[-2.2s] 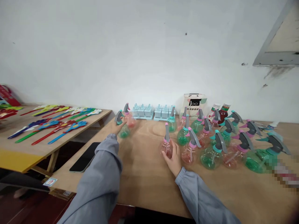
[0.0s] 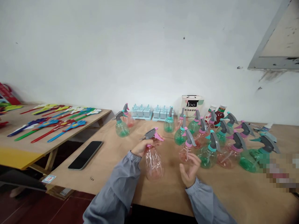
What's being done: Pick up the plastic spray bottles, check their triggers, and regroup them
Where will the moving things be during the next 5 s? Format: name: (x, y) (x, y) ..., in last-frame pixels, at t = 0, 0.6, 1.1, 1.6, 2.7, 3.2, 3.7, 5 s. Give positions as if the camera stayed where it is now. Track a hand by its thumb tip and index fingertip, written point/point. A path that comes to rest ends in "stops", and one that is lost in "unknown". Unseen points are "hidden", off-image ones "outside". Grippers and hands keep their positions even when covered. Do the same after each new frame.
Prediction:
pink spray bottle: (154, 161) (154, 163) (156, 162) (155, 162) (110, 136) stops
green spray bottle with teal trigger: (169, 123) (169, 123) (169, 123) (169, 123) (169, 123) (169, 123) (170, 126) (159, 163)
left hand: (155, 145)/(159, 138) (157, 145)/(161, 142) (157, 146)/(163, 141) (155, 144)/(158, 141) (113, 125)/(107, 122) (161, 120)/(158, 115) (174, 120)/(173, 113) (162, 143)/(166, 142)
right hand: (179, 161)/(184, 154) (183, 152)/(193, 146) (183, 152)/(192, 146) (183, 152)/(192, 146) (182, 153)/(193, 144) (182, 152)/(192, 144) (181, 152)/(191, 144) (180, 153)/(189, 144)

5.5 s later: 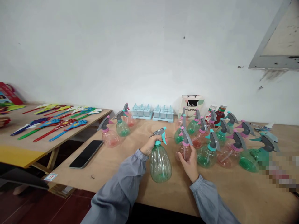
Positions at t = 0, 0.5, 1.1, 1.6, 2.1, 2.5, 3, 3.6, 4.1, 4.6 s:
pink spray bottle: (185, 150) (185, 150) (183, 150) (184, 151) (182, 152) (170, 159) (159, 161) (160, 160) (162, 162) (160, 162)
green spray bottle with teal trigger: (160, 162) (157, 161) (89, 157) (96, 151) stops
green spray bottle with teal trigger: (179, 134) (179, 134) (179, 134) (179, 134) (179, 134) (179, 134) (181, 134) (184, 151) stops
left hand: (162, 140)/(166, 140) (161, 138)/(164, 136) (91, 139)/(87, 139) (97, 135)/(94, 135) (104, 144)/(90, 138) (175, 151)/(167, 136) (165, 143)/(165, 140) (164, 142)/(166, 140) (165, 144)/(167, 143) (165, 145)/(167, 143)
right hand: (180, 152)/(189, 144) (180, 153)/(188, 144) (178, 153)/(187, 144) (178, 153)/(187, 144) (177, 155)/(185, 145) (166, 165)/(172, 151) (178, 132)/(187, 128) (180, 153)/(188, 145) stops

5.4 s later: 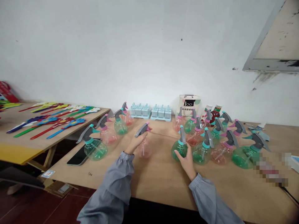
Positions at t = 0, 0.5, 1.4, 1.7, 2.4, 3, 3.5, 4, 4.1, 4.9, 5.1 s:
pink spray bottle: (144, 146) (136, 145) (135, 116) stops
green spray bottle with teal trigger: (180, 149) (180, 148) (179, 148) (176, 148) (160, 154) (150, 157) (158, 159) (156, 160) (156, 158) stops
pink spray bottle: (178, 123) (178, 123) (178, 123) (178, 123) (179, 121) (177, 137) (182, 149) stops
left hand: (147, 133)/(150, 129) (141, 142)/(135, 134) (144, 113)/(141, 113) (154, 124)/(151, 117) (164, 148)/(162, 134) (153, 143)/(159, 136) (162, 143)/(169, 139) (162, 143)/(167, 142) (163, 143)/(168, 141) (162, 143)/(166, 142) (161, 142)/(164, 141)
right hand: (176, 150)/(184, 142) (176, 150)/(184, 142) (176, 151)/(183, 143) (174, 152)/(180, 142) (174, 120)/(183, 119) (171, 140)/(180, 133) (177, 151)/(185, 143) stops

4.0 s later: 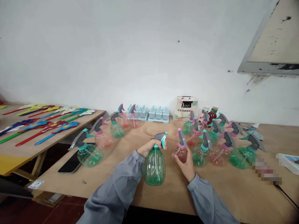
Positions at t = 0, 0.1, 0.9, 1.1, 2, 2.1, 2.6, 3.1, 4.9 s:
green spray bottle with teal trigger: (155, 165) (155, 163) (156, 162) (154, 162) (129, 129) stops
pink spray bottle: (181, 151) (181, 151) (180, 151) (180, 151) (179, 151) (179, 152) (176, 152) (167, 152) (157, 157)
green spray bottle with teal trigger: (201, 154) (201, 154) (201, 154) (201, 154) (201, 154) (201, 154) (201, 154) (201, 154) (181, 151)
left hand: (161, 146)/(165, 145) (161, 147)/(167, 144) (160, 147)/(165, 145) (159, 146)/(163, 145) (131, 120)/(129, 119) (131, 120)/(129, 119) (140, 129)/(131, 123) unknown
right hand: (176, 155)/(184, 145) (175, 155)/(184, 145) (174, 155)/(182, 146) (175, 155)/(183, 146) (174, 155)/(183, 146) (174, 155)/(182, 146) (171, 156)/(179, 146) (170, 161)/(175, 149) (180, 153)/(187, 145)

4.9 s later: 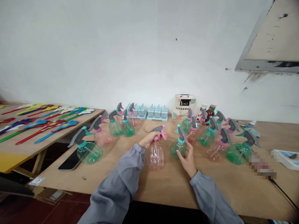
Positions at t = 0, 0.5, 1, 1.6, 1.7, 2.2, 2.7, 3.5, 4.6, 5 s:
pink spray bottle: (155, 154) (154, 151) (154, 153) (120, 145) (121, 145) (120, 142) (119, 137) stops
green spray bottle with teal trigger: (179, 148) (179, 147) (179, 147) (178, 147) (178, 148) (177, 148) (173, 151) (158, 156) (164, 156) (162, 155)
pink spray bottle: (192, 134) (192, 134) (192, 134) (192, 134) (192, 134) (192, 134) (192, 134) (191, 138) (188, 146) (187, 146)
left hand: (161, 137)/(165, 135) (160, 136)/(161, 135) (160, 137)/(162, 136) (126, 128)/(124, 128) (125, 130)/(121, 128) unknown
right hand: (178, 150)/(185, 142) (178, 150)/(185, 143) (178, 150)/(185, 142) (177, 150)/(184, 143) (177, 151)/(184, 143) (177, 151)/(184, 143) (171, 155)/(177, 144) (187, 137)/(195, 130) (184, 149)/(190, 140) (183, 149)/(189, 141)

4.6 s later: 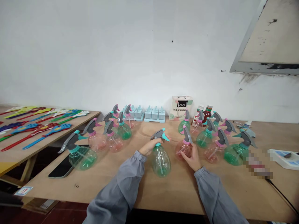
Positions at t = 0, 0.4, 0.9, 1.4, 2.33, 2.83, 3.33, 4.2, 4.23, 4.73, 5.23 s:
green spray bottle with teal trigger: (161, 159) (159, 159) (157, 160) (129, 157) (100, 157) stops
pink spray bottle: (185, 148) (184, 148) (184, 149) (184, 149) (183, 149) (166, 156) (158, 156) (160, 160) stops
green spray bottle with pink trigger: (184, 124) (184, 124) (184, 124) (184, 124) (184, 124) (184, 124) (184, 133) (183, 150) stops
left hand: (162, 142)/(165, 140) (161, 142)/(165, 140) (160, 141)/(163, 141) (133, 138)/(132, 136) (100, 150)/(64, 153) (173, 147)/(162, 130) (162, 141)/(162, 134) (166, 142)/(170, 137) (166, 142)/(170, 137) (162, 144)/(167, 141) (160, 142)/(162, 140)

